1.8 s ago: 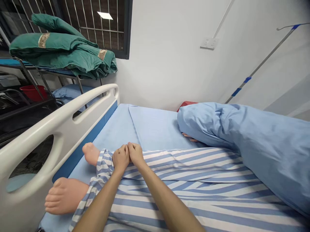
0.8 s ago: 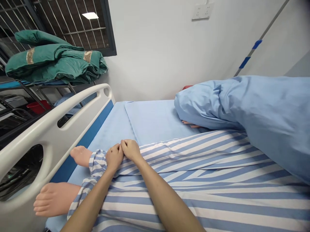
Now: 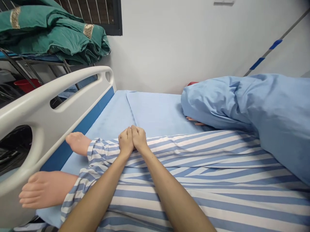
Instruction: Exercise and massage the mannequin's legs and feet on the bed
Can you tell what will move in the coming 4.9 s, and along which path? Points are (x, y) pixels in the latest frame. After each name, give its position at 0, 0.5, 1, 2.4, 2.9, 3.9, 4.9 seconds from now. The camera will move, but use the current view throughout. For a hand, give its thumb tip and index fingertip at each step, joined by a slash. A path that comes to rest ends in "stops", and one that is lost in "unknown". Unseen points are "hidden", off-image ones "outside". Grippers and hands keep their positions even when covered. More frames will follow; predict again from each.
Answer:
left hand: (130, 127)/(133, 136) (130, 128)/(134, 136) (135, 129)/(135, 138) (149, 125)/(150, 133) (152, 127)/(150, 134) (167, 124)/(168, 130) (173, 129)/(172, 136)
right hand: (133, 126)/(133, 135) (133, 124)/(134, 134) (140, 128)/(140, 138) (153, 119)/(156, 130) (158, 124)/(159, 134) (172, 120)/(172, 128) (180, 123)/(180, 133)

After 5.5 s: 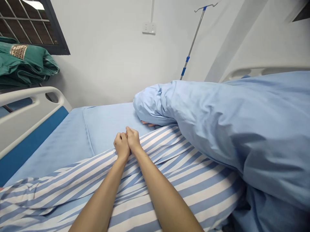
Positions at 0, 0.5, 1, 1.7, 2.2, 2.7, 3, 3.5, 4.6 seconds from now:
left hand: (123, 134)/(125, 140) (123, 134)/(125, 140) (127, 135)/(127, 142) (132, 125)/(133, 130) (136, 129)/(137, 135) (136, 130)/(138, 136) (141, 130)/(141, 136) unknown
right hand: (127, 127)/(129, 136) (125, 128)/(127, 136) (130, 130)/(133, 138) (137, 124)/(137, 133) (139, 124)/(142, 131) (139, 121)/(143, 129) (144, 124)/(144, 132) (148, 121)/(147, 129) (156, 117)/(158, 125)

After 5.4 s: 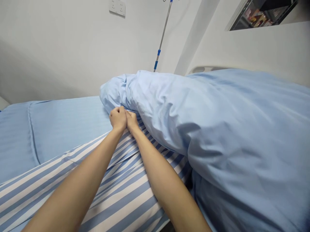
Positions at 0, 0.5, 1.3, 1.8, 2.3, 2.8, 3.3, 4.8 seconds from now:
right hand: (125, 109)/(126, 117) (123, 110)/(124, 118) (130, 110)/(129, 118) (127, 112)/(130, 120) (63, 140)/(68, 149) outside outside outside/(4, 178)

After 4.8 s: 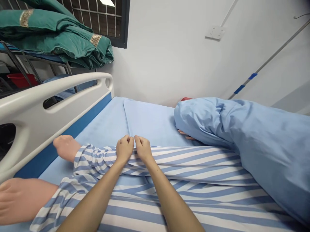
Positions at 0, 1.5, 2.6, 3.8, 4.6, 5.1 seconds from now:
left hand: (131, 138)/(130, 145) (142, 137)/(143, 144) (152, 135)/(151, 141) (158, 140)/(157, 146) (170, 136)/(169, 142) (171, 139)/(171, 146)
right hand: (137, 136)/(138, 146) (146, 133)/(146, 141) (158, 134)/(156, 144) (169, 133)/(170, 144) (179, 135)/(177, 145) (179, 136)/(178, 145)

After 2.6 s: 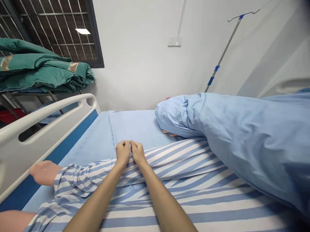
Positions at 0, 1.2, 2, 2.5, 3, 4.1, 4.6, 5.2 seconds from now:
left hand: (128, 142)/(127, 148) (135, 145)/(135, 152) (144, 139)/(143, 145) (146, 142)/(148, 148) (149, 144)/(149, 150) (158, 137)/(157, 145) (158, 139)/(159, 146) (162, 139)/(162, 145)
right hand: (131, 141)/(132, 150) (141, 137)/(144, 147) (150, 137)/(150, 147) (150, 138)/(151, 146) (155, 136)/(158, 145) (161, 135)/(161, 143) (162, 131)/(165, 140) (168, 132)/(169, 141)

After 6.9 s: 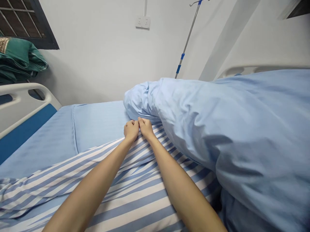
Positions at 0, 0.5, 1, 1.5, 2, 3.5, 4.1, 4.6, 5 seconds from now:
left hand: (136, 120)/(137, 126) (141, 121)/(144, 125) (145, 123)/(145, 125) (141, 125)/(142, 128) (29, 178)/(20, 193) outside outside outside outside/(9, 231)
right hand: (139, 117)/(140, 126) (145, 115)/(147, 122) (145, 113)/(146, 121) (149, 116)/(149, 124) (144, 119)/(144, 125) unknown

